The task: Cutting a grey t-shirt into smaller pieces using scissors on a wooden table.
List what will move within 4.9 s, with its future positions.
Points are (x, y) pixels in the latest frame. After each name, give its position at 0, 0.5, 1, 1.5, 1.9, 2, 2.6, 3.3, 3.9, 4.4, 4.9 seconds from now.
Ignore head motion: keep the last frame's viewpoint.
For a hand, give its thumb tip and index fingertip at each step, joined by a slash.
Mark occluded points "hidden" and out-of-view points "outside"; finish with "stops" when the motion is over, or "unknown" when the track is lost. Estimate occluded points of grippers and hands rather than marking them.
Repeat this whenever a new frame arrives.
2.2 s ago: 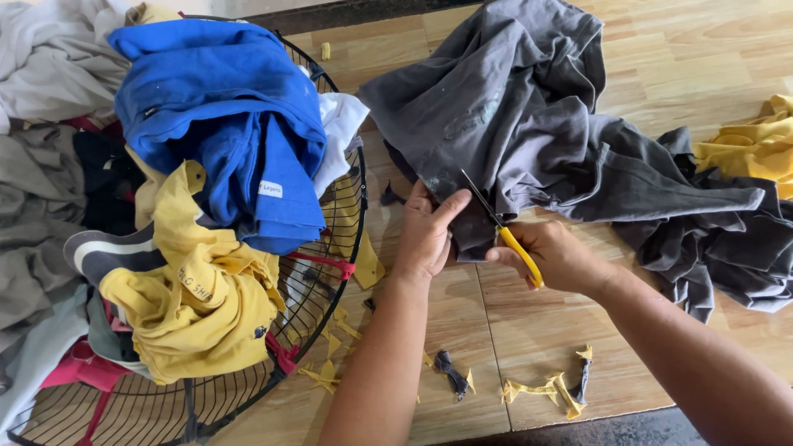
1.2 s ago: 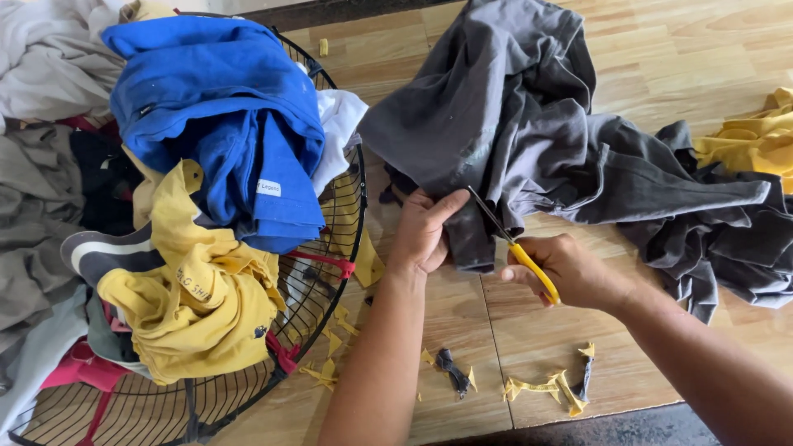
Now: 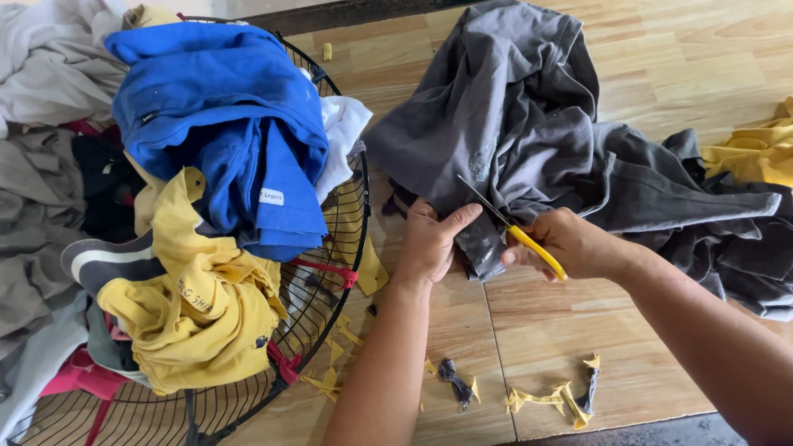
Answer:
yellow-handled scissors: (512, 228) (506, 227) (502, 225) (497, 222) (500, 227) (498, 226) (494, 219) (482, 214) (502, 238) (535, 213) (580, 190)
grey t-shirt: (518, 134) (514, 134) (511, 135) (511, 140) (512, 141) (512, 141) (509, 138) (507, 140) (507, 143) (512, 148) (512, 157)
left hand: (482, 206)/(468, 197) (477, 201)/(460, 187) (483, 206)/(460, 189) (469, 202)/(450, 186) (464, 196)/(443, 178) (466, 198)/(445, 181) (456, 194)/(439, 181) (477, 214)/(457, 199) (417, 187)/(420, 184) (426, 207)/(418, 202) (421, 198)/(415, 234)
right hand: (508, 265)/(532, 267) (500, 265)/(528, 262) (493, 260)/(526, 264) (492, 258)/(509, 258) (493, 259)/(512, 262) (492, 259)/(511, 261) (490, 254)/(507, 256) (483, 249)/(497, 247) (505, 278)/(512, 263) (528, 244)/(536, 237) (560, 207)/(551, 208)

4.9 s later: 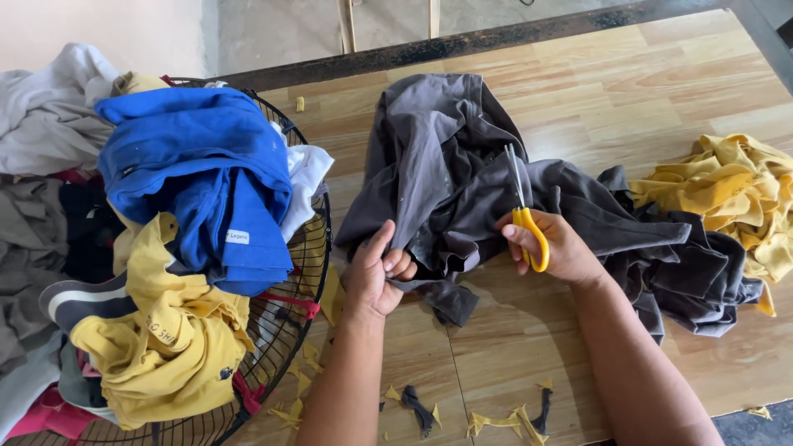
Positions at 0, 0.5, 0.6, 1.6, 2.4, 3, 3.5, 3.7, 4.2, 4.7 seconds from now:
yellow-handled scissors: (523, 213) (521, 183) (499, 143) hidden (582, 135) (577, 101) (489, 264) (488, 272) (465, 264) (464, 263)
grey t-shirt: (461, 186) (447, 190) (438, 192) (481, 148) (481, 179) (464, 186) (467, 180) stops
left hand: (383, 224)/(378, 256) (406, 234)/(418, 261) (448, 261)/(433, 249) (412, 228)/(413, 264) (364, 217)/(407, 219) (381, 229)/(406, 211) (374, 210)/(389, 200) (364, 203)/(399, 202) (425, 240)/(414, 233) (423, 241)/(414, 230)
right hand: (506, 228)/(501, 230) (488, 211)/(502, 188) (469, 171)/(497, 131) (515, 113)/(529, 95) (526, 141)/(555, 105) (577, 135)/(597, 90) (499, 304)/(480, 270) (500, 311)/(491, 292) (471, 306)/(462, 274) (469, 308)/(469, 282)

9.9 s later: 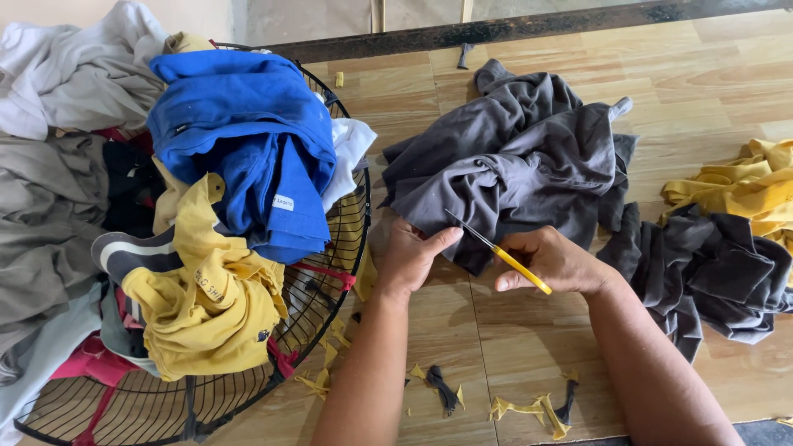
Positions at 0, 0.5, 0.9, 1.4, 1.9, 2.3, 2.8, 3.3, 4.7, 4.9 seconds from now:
left hand: (462, 229)/(449, 223) (464, 219)/(452, 216) (470, 218)/(453, 221) (478, 231)/(461, 212) (471, 232)/(455, 227) (462, 226)/(451, 219) (451, 213)/(443, 211) (447, 216)/(443, 209) (460, 223)/(445, 212) (453, 216)/(441, 205)

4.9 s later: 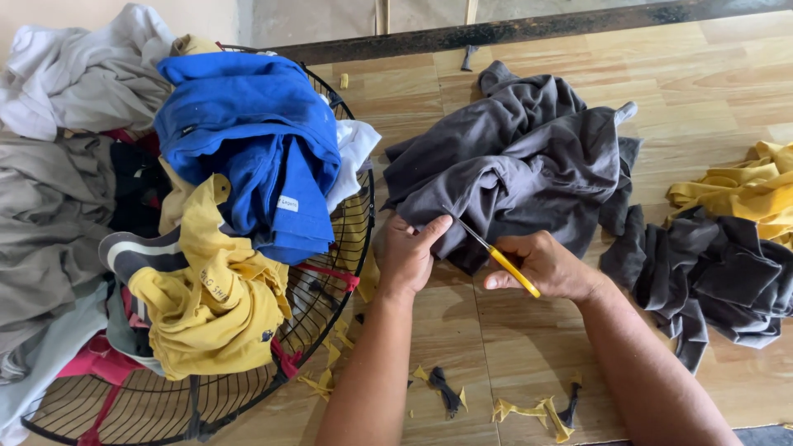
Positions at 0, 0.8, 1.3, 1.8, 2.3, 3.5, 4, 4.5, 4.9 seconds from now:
left hand: (455, 214)/(443, 204) (464, 222)/(450, 209) (463, 228)/(448, 214) (466, 230)/(450, 212) (459, 225)/(443, 205) (469, 236)/(453, 220) (463, 221)/(453, 208) (449, 213)/(437, 203) (460, 226)/(447, 217)

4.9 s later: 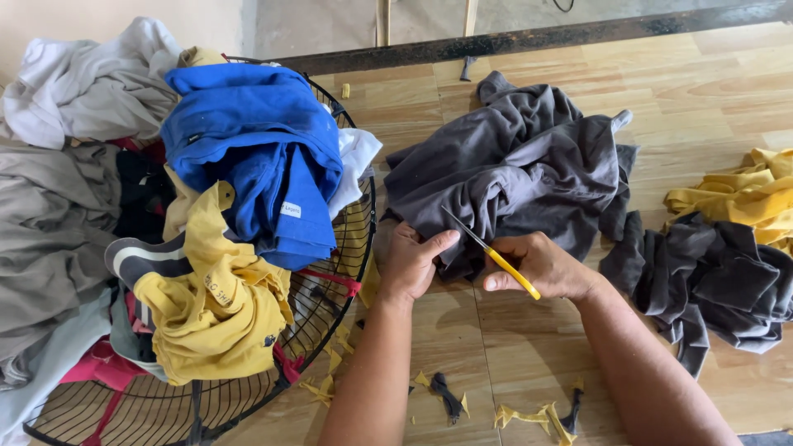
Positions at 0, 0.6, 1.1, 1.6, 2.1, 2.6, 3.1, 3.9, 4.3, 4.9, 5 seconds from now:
yellow-handled scissors: (489, 250) (492, 247) (496, 253) (492, 250) (494, 252) (526, 259) (594, 251) (647, 125) (573, 184) (541, 269) (534, 264)
grey t-shirt: (512, 177) (514, 175) (514, 177) (516, 177) (512, 177) (509, 177) (516, 186) (486, 157) (493, 163) stops
left hand: (462, 229)/(449, 220) (473, 243)/(455, 227) (459, 222)/(449, 216) (469, 232)/(454, 221) (457, 221)/(445, 213) (441, 224)/(433, 217) (447, 223)/(450, 209) (422, 226)/(418, 205) (438, 212)/(465, 208) (412, 206)/(463, 220) (421, 208)/(459, 229)
right hand: (483, 290)/(498, 278) (485, 286)/(502, 275) (489, 287)/(509, 282) (482, 287)/(502, 276) (487, 285)/(507, 281) (526, 300)/(533, 289) (593, 291)/(589, 265) (571, 134)/(595, 122) (566, 207)/(591, 169) (547, 305)/(533, 282) (540, 303)/(527, 282)

